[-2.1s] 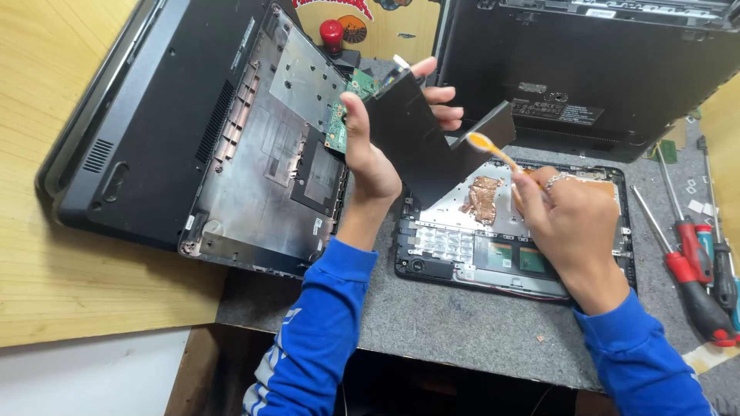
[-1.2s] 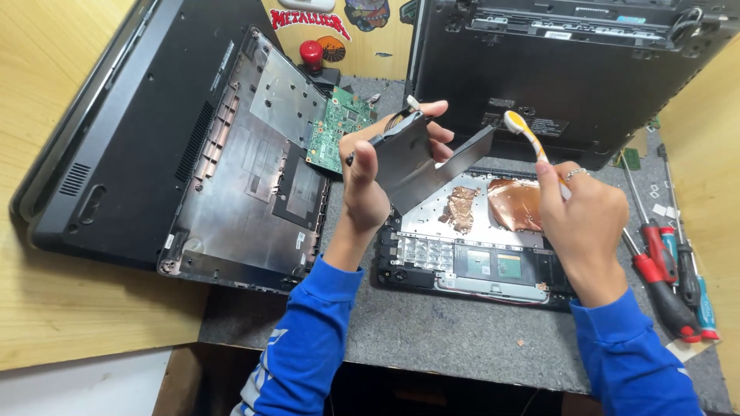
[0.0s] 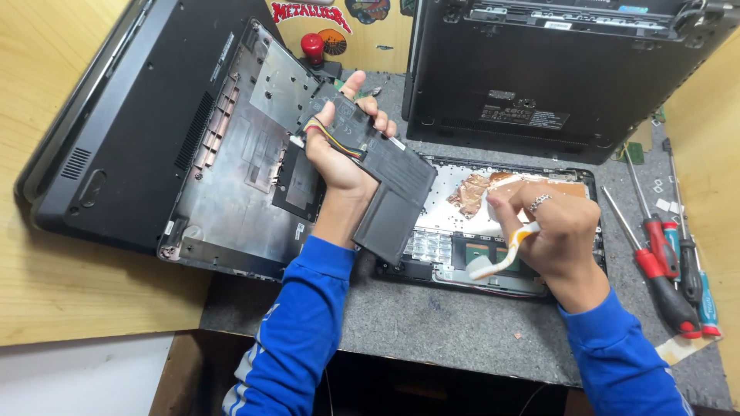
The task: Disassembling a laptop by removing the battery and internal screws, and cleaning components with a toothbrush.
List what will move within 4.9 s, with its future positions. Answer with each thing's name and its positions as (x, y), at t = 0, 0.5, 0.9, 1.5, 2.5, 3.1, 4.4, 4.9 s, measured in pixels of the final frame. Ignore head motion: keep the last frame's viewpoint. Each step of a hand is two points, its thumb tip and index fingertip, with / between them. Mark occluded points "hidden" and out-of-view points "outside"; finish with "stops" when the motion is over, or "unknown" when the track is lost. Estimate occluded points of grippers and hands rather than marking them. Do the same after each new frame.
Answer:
black L-shaped laptop battery: (387, 173) (414, 187) (407, 185) (415, 192) (428, 198) (446, 213) (446, 212) (423, 195)
orange and white toothbrush: (512, 248) (462, 231) (458, 224) (450, 217) (469, 202) (495, 197) (481, 201) (481, 202)
left hand: (328, 107)/(359, 73) (357, 129)/(392, 94) (346, 124)/(385, 85) (359, 117)/(419, 94) (385, 123)/(453, 116) (411, 131)/(478, 133) (406, 128)/(484, 119) (352, 118)/(423, 88)
right hand: (495, 192)/(511, 212) (482, 218)/(497, 231) (470, 229)/(480, 209) (472, 223)/(476, 211) (492, 214)/(494, 211) (524, 204)/(529, 215) (502, 204)/(513, 213) (500, 207)/(507, 209)

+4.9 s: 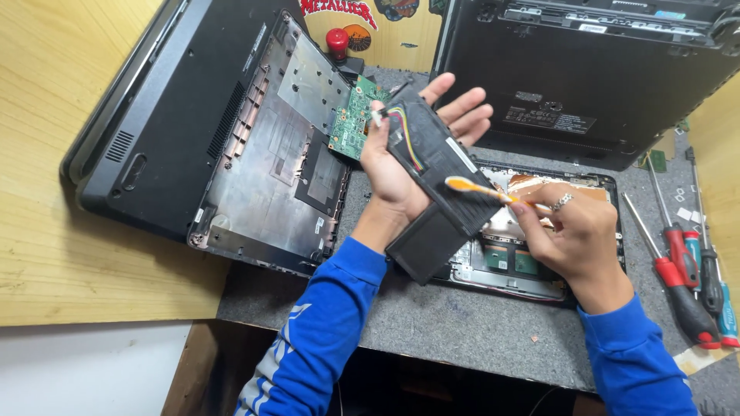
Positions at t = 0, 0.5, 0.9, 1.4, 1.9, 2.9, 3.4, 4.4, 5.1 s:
black L-shaped laptop battery: (445, 185) (443, 181) (494, 185) (571, 180) (564, 169) (553, 124) (587, 150) (512, 100) (530, 121)
orange and white toothbrush: (499, 196) (511, 212) (661, 172) (694, 240) (686, 206) (620, 158) (713, 158) (470, 201) (561, 154)
left hand: (378, 106)/(451, 78) (378, 115)/(419, 59) (402, 113)/(478, 69) (495, 182)/(515, 169) (521, 203)/(542, 183) (505, 181)/(544, 180) (500, 185)/(544, 170) (420, 115)/(463, 100) (464, 141)/(488, 116)
right hand: (519, 202)/(526, 204) (484, 230)/(509, 189) (557, 189)/(554, 198) (653, 194)/(657, 175) (669, 165)/(673, 160) (602, 197)/(625, 214) (611, 166)/(625, 188) (489, 214)/(499, 208) (572, 176)/(580, 195)

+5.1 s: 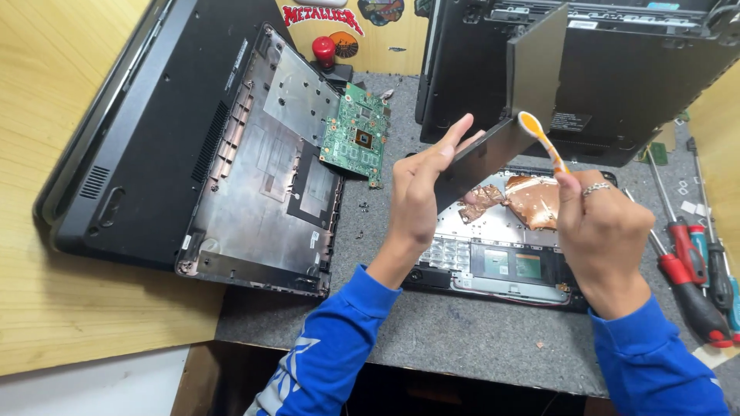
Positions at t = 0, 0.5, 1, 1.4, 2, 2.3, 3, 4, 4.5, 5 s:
black L-shaped laptop battery: (515, 125) (540, 109) (557, 135) (560, 153) (524, 227) (494, 204) (513, 215) (512, 156) (467, 157) (474, 155)
orange and white toothbrush: (553, 153) (566, 164) (601, 157) (679, 156) (639, 156) (545, 181) (570, 167) (619, 159) (535, 202) (580, 172)
left hand: (448, 150)/(473, 121) (467, 173)/(494, 137) (476, 181)/(503, 145) (468, 179)/(503, 156) (526, 250)/(527, 237) (501, 202)/(495, 178) (510, 225)/(518, 202) (519, 176)/(543, 136) (464, 169)/(516, 124) (473, 161)/(509, 126)
right hand: (565, 175)/(575, 194) (582, 173)/(595, 181) (620, 165)/(625, 173) (614, 173)/(618, 152) (568, 188)/(554, 186) (579, 185)/(565, 207) (617, 172)/(619, 207) (624, 180)/(596, 219) (537, 217)/(554, 224) (584, 194)/(574, 205)

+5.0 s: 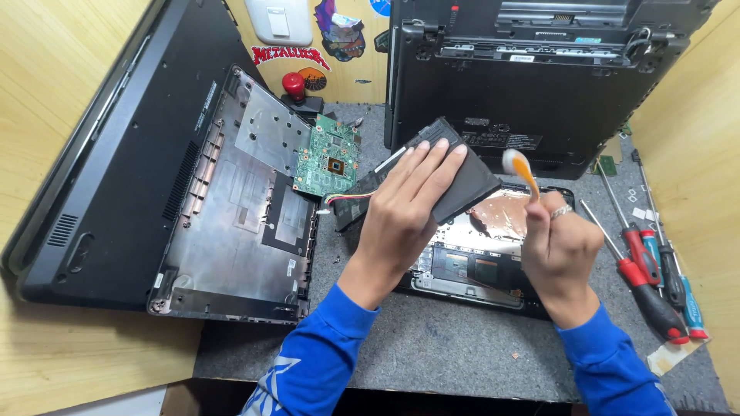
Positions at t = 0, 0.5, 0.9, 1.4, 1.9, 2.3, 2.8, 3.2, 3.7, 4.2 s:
black L-shaped laptop battery: (430, 179) (416, 169) (431, 175) (452, 186) (455, 186) (461, 181) (464, 196) (456, 188) (422, 167) (429, 179)
orange and white toothbrush: (532, 188) (518, 187) (526, 181) (542, 181) (522, 220) (547, 177) (535, 188) (554, 170) (496, 191) (492, 194)
left hand: (431, 184)/(459, 152) (438, 186)/(463, 171) (456, 202)/(485, 189) (449, 210)/(488, 191) (461, 208)/(481, 180) (470, 218)/(489, 177) (470, 234)/(494, 192) (453, 196)/(478, 172) (369, 149)/(392, 128) (397, 143)/(418, 126)
right hand: (536, 210)/(530, 219) (530, 201)/(550, 232) (534, 197)/(554, 237) (547, 201)/(547, 231) (532, 232)/(528, 253) (557, 201)/(548, 236) (542, 209)/(534, 239) (556, 189)/(541, 228) (506, 204)/(507, 214) (501, 207)/(506, 212)

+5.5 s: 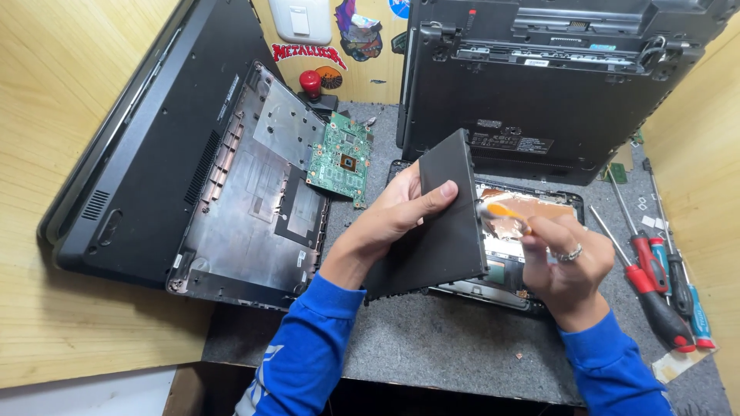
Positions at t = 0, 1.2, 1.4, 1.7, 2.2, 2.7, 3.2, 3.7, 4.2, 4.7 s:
black L-shaped laptop battery: (439, 231) (439, 240) (436, 244) (436, 258) (439, 267) (441, 255) (450, 234) (472, 204) (601, 177) (487, 192)
orange and white toothbrush: (518, 220) (515, 243) (509, 258) (533, 248) (542, 193) (507, 195) (546, 181) (521, 180) (698, 246) (514, 279)
left hand: (452, 188)/(463, 165) (459, 208)/(466, 192) (456, 212)/(472, 189) (458, 231)/(481, 202) (464, 243)/(490, 205) (469, 237)/(452, 199) (468, 212)/(449, 186) (452, 168)/(443, 155) (494, 219)/(513, 166) (455, 190)/(478, 148)
right hand: (532, 234)/(528, 224) (532, 250)/(528, 242) (528, 261)/(524, 250) (541, 251)/(535, 237) (545, 214)/(537, 204) (533, 201)/(533, 195) (553, 195)/(544, 194) (483, 244)/(486, 228) (642, 214)/(668, 221) (522, 215)/(511, 215)

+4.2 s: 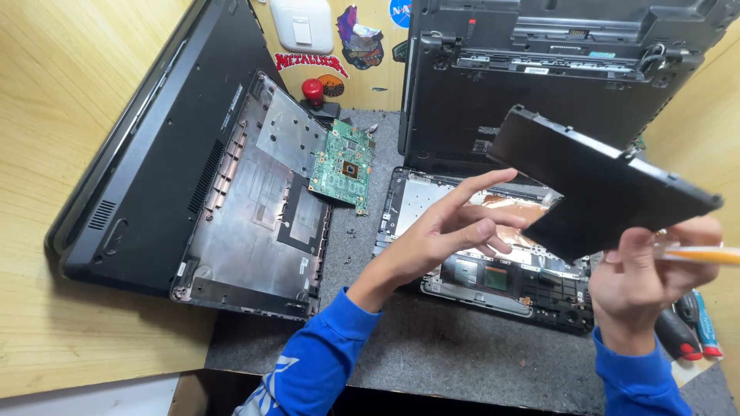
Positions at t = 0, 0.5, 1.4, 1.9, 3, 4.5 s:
black L-shaped laptop battery: (601, 185) (486, 200) (442, 192) (431, 187) (441, 196) (434, 191)
orange and white toothbrush: (700, 254) (515, 288) (502, 197) (524, 192) (508, 200) (540, 193)
left hand: (493, 228)/(512, 175) (454, 199)/(477, 156) (398, 174)/(412, 141) (375, 170)/(416, 137) (391, 178)/(440, 146) (377, 168)/(427, 146)
right hand: (643, 222)/(670, 229) (522, 223)/(511, 224) (516, 214)/(521, 229) (538, 208)/(538, 229) (516, 218)/(518, 230) (546, 211)/(548, 218)

